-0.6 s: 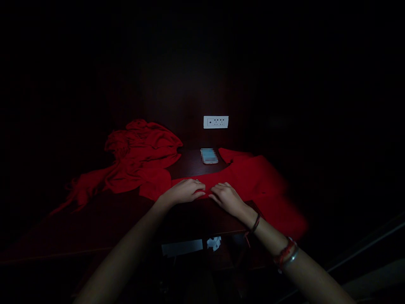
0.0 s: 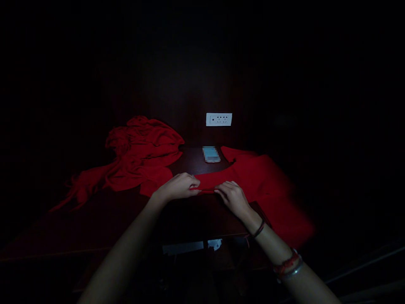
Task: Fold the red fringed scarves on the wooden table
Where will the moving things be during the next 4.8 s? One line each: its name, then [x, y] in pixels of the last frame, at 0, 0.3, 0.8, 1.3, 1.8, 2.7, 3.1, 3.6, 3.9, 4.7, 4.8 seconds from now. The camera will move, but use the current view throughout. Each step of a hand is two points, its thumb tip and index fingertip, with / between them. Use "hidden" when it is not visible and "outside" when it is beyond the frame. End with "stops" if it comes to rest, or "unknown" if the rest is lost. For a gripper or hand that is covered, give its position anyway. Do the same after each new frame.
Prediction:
long red fringed scarf: [208, 185] [209, 185] [208, 186] [199, 185] [195, 184] [192, 183] [191, 184] [181, 187] [183, 186] stops
left hand: [200, 190]/[192, 193] [200, 187]/[200, 188] [198, 193]/[199, 188] [196, 186]/[195, 186] [182, 182]/[183, 181] [181, 181]/[180, 181] [179, 177]/[176, 179] [176, 176]/[176, 178] [178, 179]/[178, 178] [180, 177]/[178, 176] [180, 176]/[179, 175]
right hand: [215, 191]/[215, 192] [215, 191]/[213, 189] [216, 190]/[216, 193] [201, 187]/[202, 187] [206, 183]/[207, 186] [199, 183]/[198, 182] [200, 183]/[202, 186] [188, 185]/[185, 181] [189, 177]/[189, 180] [190, 178]/[192, 181] [189, 178]/[192, 180]

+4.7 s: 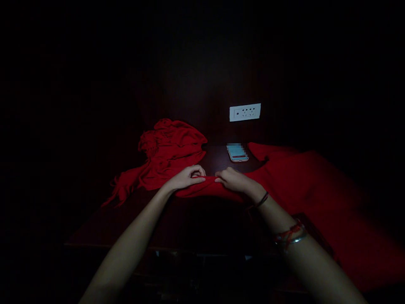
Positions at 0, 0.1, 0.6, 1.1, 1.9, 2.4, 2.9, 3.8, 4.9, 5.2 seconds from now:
long red fringed scarf: [210, 187] [210, 186] [208, 185] [207, 185] [209, 186] [208, 187] [207, 180] [206, 188] [200, 195] [204, 193]
left hand: [206, 179]/[204, 179] [206, 178]/[204, 177] [204, 173]/[203, 173] [203, 172]/[202, 174] [206, 174]/[206, 175] [205, 173]/[204, 175] [194, 171]/[194, 172] [193, 197]/[197, 193] [90, 153]/[101, 150] [179, 176]/[184, 165]
right hand: [216, 180]/[218, 183] [215, 180]/[218, 182] [211, 174]/[212, 175] [210, 176]/[210, 171] [210, 175]/[213, 176] [210, 177]/[210, 175] [218, 171]/[218, 172] [220, 190]/[215, 194] [218, 193]/[217, 194] [217, 184]/[215, 185]

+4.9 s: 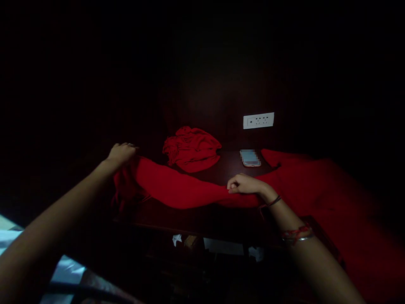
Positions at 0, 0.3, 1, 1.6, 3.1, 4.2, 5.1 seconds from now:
long red fringed scarf: [214, 193] [218, 192] [223, 188] [221, 185] [235, 186] [246, 188] [250, 194]
left hand: [133, 154]/[139, 152] [197, 175]/[201, 167] [222, 182]/[219, 180] [206, 176]/[204, 175] [223, 174]/[223, 175] [241, 179]/[239, 182] [245, 195]/[245, 180]
right hand: [230, 193]/[229, 194] [229, 184]/[228, 186] [228, 180]/[228, 178] [241, 190]/[236, 181] [250, 183]/[248, 183] [282, 195]/[279, 197] [279, 217]/[264, 205]

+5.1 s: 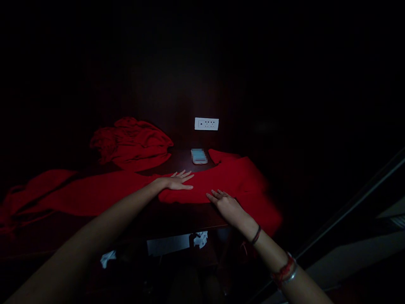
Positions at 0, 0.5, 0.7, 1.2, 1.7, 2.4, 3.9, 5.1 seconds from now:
long red fringed scarf: [196, 187] [200, 183] [202, 183] [199, 179] [193, 181] [194, 183] [176, 183] [177, 178]
left hand: [192, 189]/[193, 176] [198, 193]/[198, 180] [198, 191]/[201, 180] [215, 194]/[226, 192] [220, 191]/[213, 178] [208, 185]/[197, 176] [167, 172]/[169, 173] [171, 174]/[173, 171]
right hand: [216, 203]/[207, 195] [232, 199]/[232, 184] [245, 193]/[244, 183] [249, 192]/[246, 186] [233, 173]/[236, 165] [231, 175]/[231, 167] [179, 178]/[178, 178] [186, 175]/[185, 170]

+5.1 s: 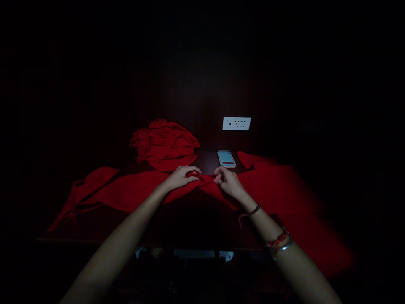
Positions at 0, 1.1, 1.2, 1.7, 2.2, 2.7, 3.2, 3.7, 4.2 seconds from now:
left hand: [200, 178]/[201, 175] [201, 178]/[202, 179] [201, 178]/[202, 179] [202, 177]/[202, 178] [201, 175]/[202, 177] [198, 173]/[199, 171] [199, 171]/[199, 174] [203, 173]/[204, 175] [208, 181]/[208, 178]
right hand: [216, 181]/[214, 175] [208, 181]/[208, 178] [208, 180]/[208, 180] [206, 182]/[207, 179] [210, 177]/[209, 181] [214, 179]/[213, 182] [215, 181]/[217, 182] [216, 183]/[217, 178] [218, 181]/[218, 183]

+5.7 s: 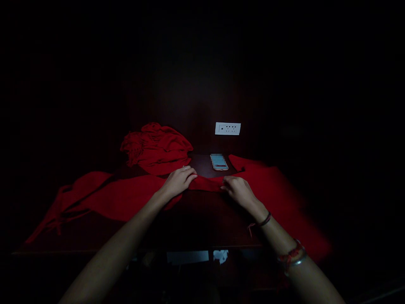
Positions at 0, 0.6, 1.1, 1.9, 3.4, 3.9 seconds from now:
long red fringed scarf: [208, 184] [208, 185] [210, 199] [228, 190] [221, 167] [258, 187]
left hand: [196, 175]/[196, 177] [197, 178]/[196, 180] [198, 217]/[197, 219] [221, 204]/[223, 204] [222, 147]/[224, 143] [267, 165]/[272, 158]
right hand: [223, 187]/[224, 187] [224, 187]/[224, 188] [234, 214]/[231, 215] [252, 215]/[245, 207] [261, 175]/[253, 168] [306, 195]/[297, 188]

